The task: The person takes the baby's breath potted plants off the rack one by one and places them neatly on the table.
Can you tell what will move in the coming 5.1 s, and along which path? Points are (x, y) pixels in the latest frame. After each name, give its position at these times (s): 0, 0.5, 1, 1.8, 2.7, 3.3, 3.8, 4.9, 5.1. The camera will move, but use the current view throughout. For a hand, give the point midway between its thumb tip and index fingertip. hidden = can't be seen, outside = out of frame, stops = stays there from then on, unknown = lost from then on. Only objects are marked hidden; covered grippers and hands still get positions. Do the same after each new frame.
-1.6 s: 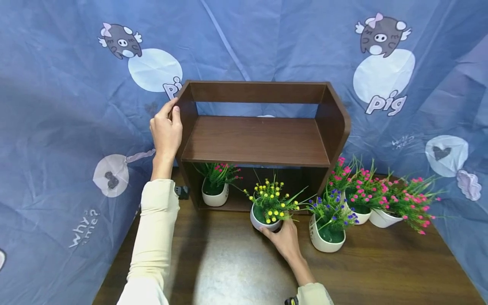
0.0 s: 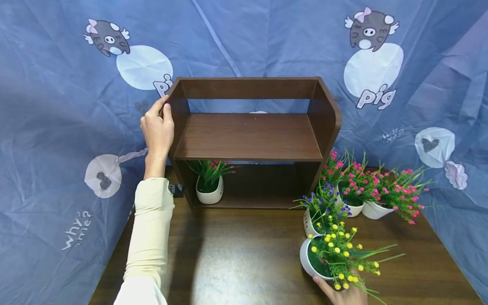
yellow flower plant in round white pot: hidden (345, 257) (363, 255) (366, 239) (360, 225) stops

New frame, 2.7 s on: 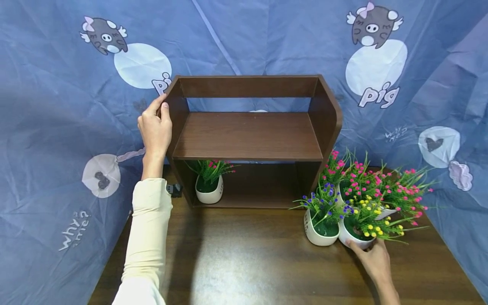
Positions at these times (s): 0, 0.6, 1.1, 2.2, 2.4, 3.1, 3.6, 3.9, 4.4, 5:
pink flower plant in cream pot: (209, 183) (209, 183) (209, 183) (209, 183) (209, 183) (208, 182) (207, 180) (208, 180) (211, 183) (227, 194)
right hand: (350, 231) (359, 245) (333, 255) (237, 213) (228, 206) (216, 187) (210, 185) (210, 186) (214, 190) (230, 203)

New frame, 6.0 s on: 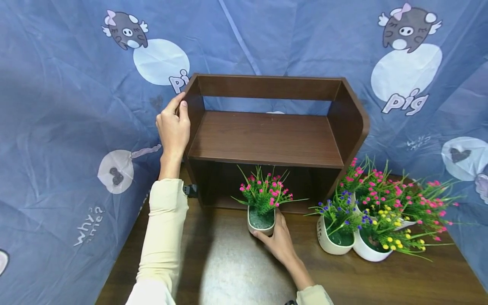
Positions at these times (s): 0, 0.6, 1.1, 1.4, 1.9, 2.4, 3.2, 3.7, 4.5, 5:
pink flower plant in cream pot: (262, 208) (269, 216) (277, 216) (280, 218) (284, 222) (286, 225) (295, 232) (303, 238) (318, 254) (328, 263)
right hand: (262, 215) (268, 222) (276, 224) (278, 225) (282, 230) (284, 233) (292, 241) (299, 247) (313, 265) (322, 275)

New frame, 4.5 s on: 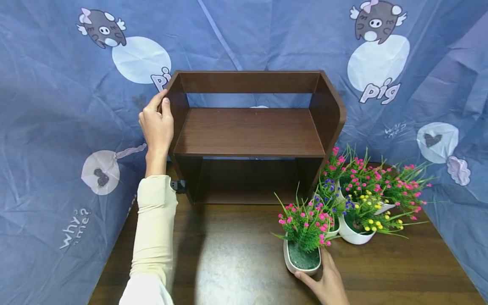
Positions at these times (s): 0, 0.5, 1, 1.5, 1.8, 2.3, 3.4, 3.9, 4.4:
pink flower plant in cream pot: (304, 240) (314, 247) (329, 250) (350, 253) (360, 255) (378, 255) (416, 249) (407, 231) (402, 226)
right hand: (301, 251) (310, 259) (326, 262) (344, 264) (353, 265) (366, 262) (403, 258) (395, 240) (389, 234)

